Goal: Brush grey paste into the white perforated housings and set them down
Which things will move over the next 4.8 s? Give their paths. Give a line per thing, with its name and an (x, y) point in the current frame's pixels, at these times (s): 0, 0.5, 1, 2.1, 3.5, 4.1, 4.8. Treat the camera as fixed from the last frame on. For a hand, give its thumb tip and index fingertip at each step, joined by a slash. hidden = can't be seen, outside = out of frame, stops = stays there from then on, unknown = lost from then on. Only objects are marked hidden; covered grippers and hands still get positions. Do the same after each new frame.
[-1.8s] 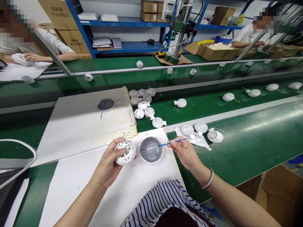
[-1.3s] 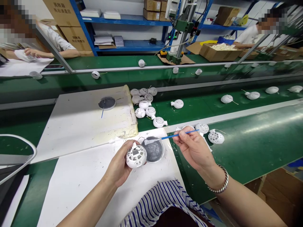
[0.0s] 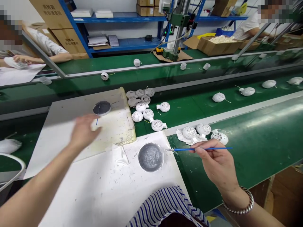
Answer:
thin blue brush: (199, 149) (180, 153) (160, 159) (174, 152) hidden (178, 192) (171, 181)
white perforated housing: (137, 116) (135, 115) (116, 156) (124, 170) (134, 191) (146, 198) (143, 185)
left hand: (102, 126)/(100, 119) (140, 120)/(139, 112) (117, 159)/(116, 142) (132, 168)/(128, 150) (125, 160)/(145, 169) (142, 177)/(154, 173) (148, 185)/(143, 170)
right hand: (197, 148)/(200, 148) (177, 154)/(178, 154) (158, 159)/(159, 161) (180, 149)/(182, 151) unknown

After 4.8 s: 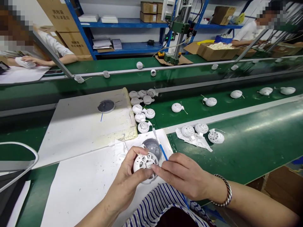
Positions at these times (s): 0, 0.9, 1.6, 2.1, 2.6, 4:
thin blue brush: (169, 164) (192, 150) (164, 150) (163, 150) (173, 146) (177, 148)
white perforated housing: (145, 167) (30, 148) hidden hidden hidden hidden
white perforated housing: (143, 127) (143, 127) (138, 120) (127, 142) (126, 152) (143, 159)
left hand: (149, 167)/(145, 156) (83, 131)/(79, 127) (141, 127)/(142, 113) (133, 150)/(128, 133) (122, 138)/(129, 139) (146, 153)/(149, 147)
right hand: (168, 177)/(154, 168) (186, 150)/(179, 143) (160, 152)/(161, 153) (158, 152)/(161, 153) (175, 143)/(177, 146) (173, 147)/(177, 149)

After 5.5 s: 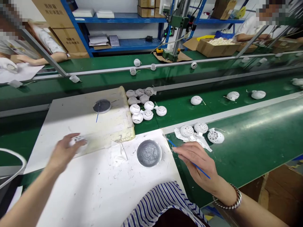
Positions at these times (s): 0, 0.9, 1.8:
thin blue brush: (187, 158) (160, 156) (171, 145)
white perforated housing: (137, 118) (128, 129) (118, 156)
left hand: (89, 138)/(82, 135) (128, 134)/(125, 121) (115, 144)/(117, 143)
right hand: (184, 157)/(175, 151) (158, 157)/(156, 158) (173, 144)/(175, 144)

